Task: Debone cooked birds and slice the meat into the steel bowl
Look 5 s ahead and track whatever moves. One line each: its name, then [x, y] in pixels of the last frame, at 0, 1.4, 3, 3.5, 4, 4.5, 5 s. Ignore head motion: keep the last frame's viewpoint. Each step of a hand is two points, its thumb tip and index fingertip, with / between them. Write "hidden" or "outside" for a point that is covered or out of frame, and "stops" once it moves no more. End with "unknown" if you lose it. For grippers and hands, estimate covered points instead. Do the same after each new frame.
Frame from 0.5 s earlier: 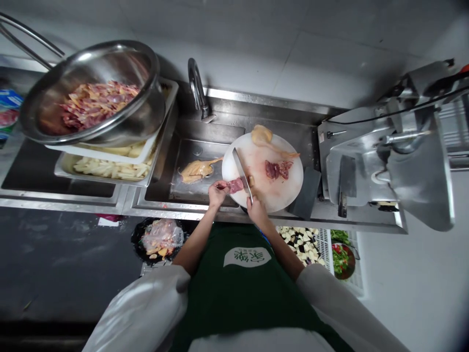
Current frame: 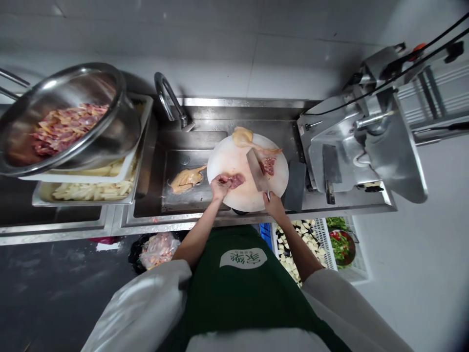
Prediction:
steel cleaver: [258, 172] [239, 180] [241, 199] [259, 181] [259, 181] [242, 173] [237, 168]
red piece of poultry meat: [232, 181] [231, 184] [247, 180] [229, 176] [235, 182] stops
left hand: [232, 179]/[228, 181] [233, 185]/[234, 184] [271, 159]/[272, 157] [230, 178]/[232, 177] [235, 187]/[238, 185] [231, 189]/[233, 187] [224, 188]/[226, 188]
right hand: [264, 194]/[265, 197] [248, 201]/[250, 204] [253, 214]/[255, 216] [267, 203]/[269, 207] [268, 202]/[270, 206] [253, 193]/[256, 194] [247, 189]/[251, 189]

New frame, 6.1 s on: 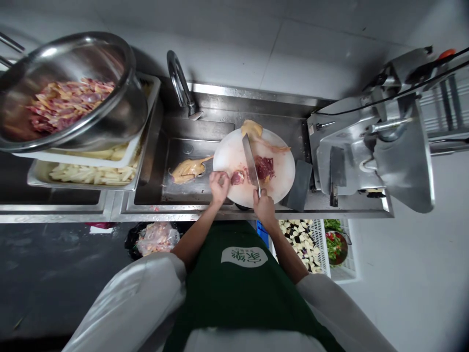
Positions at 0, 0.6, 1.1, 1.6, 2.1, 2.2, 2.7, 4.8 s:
steel cleaver: [251, 162] [241, 163] [260, 157] [247, 173] [237, 168] [240, 164] [296, 188] [247, 172]
pile of chopped red meat: [265, 168] [265, 168] [265, 168] [265, 168] [265, 168] [265, 168] [262, 169] [83, 98]
left hand: [226, 175]/[228, 175] [240, 180]/[242, 179] [229, 180]/[231, 179] [207, 185]/[208, 186] [231, 183]/[233, 182] [238, 184]/[239, 183] [258, 177]/[253, 163] [89, 90]/[73, 89]
right hand: [255, 190]/[258, 192] [246, 189]/[249, 190] [265, 184]/[265, 187] [253, 197]/[256, 200] [243, 190]/[245, 191] [246, 190]/[247, 194] [293, 207]/[293, 217] [243, 194]/[248, 203]

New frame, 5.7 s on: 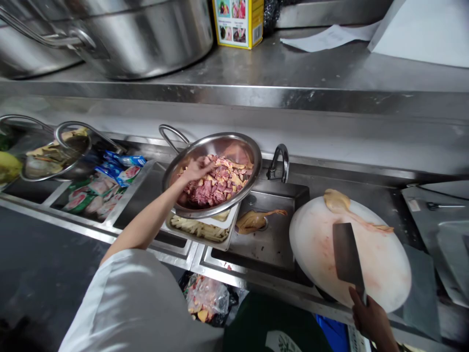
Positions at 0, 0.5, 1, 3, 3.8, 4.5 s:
steel cleaver: [348, 256] [351, 255] [399, 278] [352, 262] [337, 236] [424, 228]
yellow poultry leg with foot: [345, 208] [345, 208] [345, 208] hidden [316, 246] [322, 247]
left hand: [213, 164]/[208, 161] [209, 174]/[205, 171] [328, 214]/[329, 213] unknown
right hand: [348, 286]/[351, 304] [353, 289]/[358, 307] [414, 322]/[410, 331] [361, 289]/[353, 288] [339, 261]/[333, 262] [388, 273]/[377, 267]

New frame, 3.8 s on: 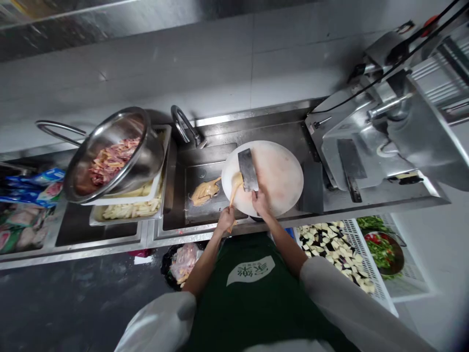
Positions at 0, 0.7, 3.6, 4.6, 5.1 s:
steel cleaver: [248, 172] [275, 138] hidden [253, 179] [251, 140]
yellow poultry leg with foot: [235, 186] [241, 185] [269, 147] [267, 151] [267, 151]
yellow-skinned poultry thigh meat: hidden hidden [263, 175] [241, 188] [243, 188]
left hand: [232, 205]/[235, 213] [233, 206]/[235, 215] [264, 152]/[263, 156] [243, 191]/[238, 187] [238, 192]/[232, 192]
right hand: [252, 190]/[251, 192] [262, 181]/[263, 181] unknown

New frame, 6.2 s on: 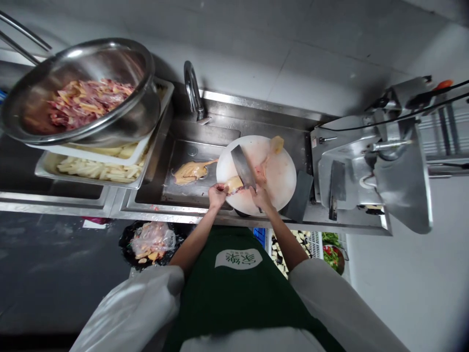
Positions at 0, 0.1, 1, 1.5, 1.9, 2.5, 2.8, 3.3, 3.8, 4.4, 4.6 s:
steel cleaver: [244, 168] [254, 170] [245, 165] [242, 172] [234, 170] [246, 164] [238, 175] [232, 175] [240, 189] [229, 178] [239, 185]
left hand: [230, 186]/[227, 187] [230, 186]/[226, 187] [230, 186]/[227, 188] [230, 187]/[226, 189] [226, 188]/[226, 189] [230, 191]/[231, 189] [211, 193]/[213, 193] [207, 197]/[209, 196] [234, 191]/[235, 189] [222, 194]/[225, 193] [231, 195]/[234, 193]
right hand: [251, 188]/[251, 190] [258, 186]/[257, 189] [254, 185]/[253, 187] [250, 193]/[249, 193] [239, 194]/[240, 190] [253, 185]/[253, 184] [244, 195]/[244, 195] [237, 196]/[238, 196] [246, 208]/[246, 206] [233, 200]/[233, 196] unknown

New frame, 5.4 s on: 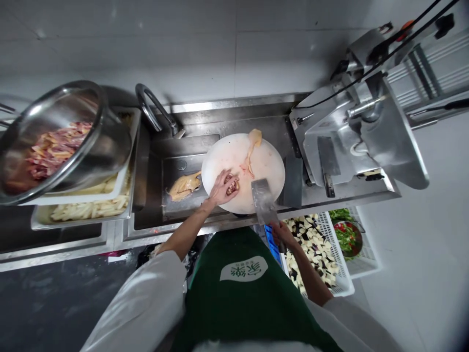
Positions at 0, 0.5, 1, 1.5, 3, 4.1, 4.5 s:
steel cleaver: [264, 201] [218, 192] [184, 172] [280, 192] [248, 164] [259, 174] [249, 165]
yellow poultry leg with foot: [253, 145] [253, 145] [253, 145] [253, 144] [237, 185] [234, 201] [233, 199]
yellow-skinned poultry thigh meat: [232, 185] [212, 180] hidden hidden hidden hidden hidden
left hand: [237, 193]/[239, 180] [218, 180]/[215, 169] unknown
right hand: [270, 219]/[270, 223] [222, 211]/[227, 215] [194, 205]/[202, 213] [280, 214]/[276, 219] [254, 188]/[254, 186] [263, 195]/[262, 194] [253, 190]/[252, 189]

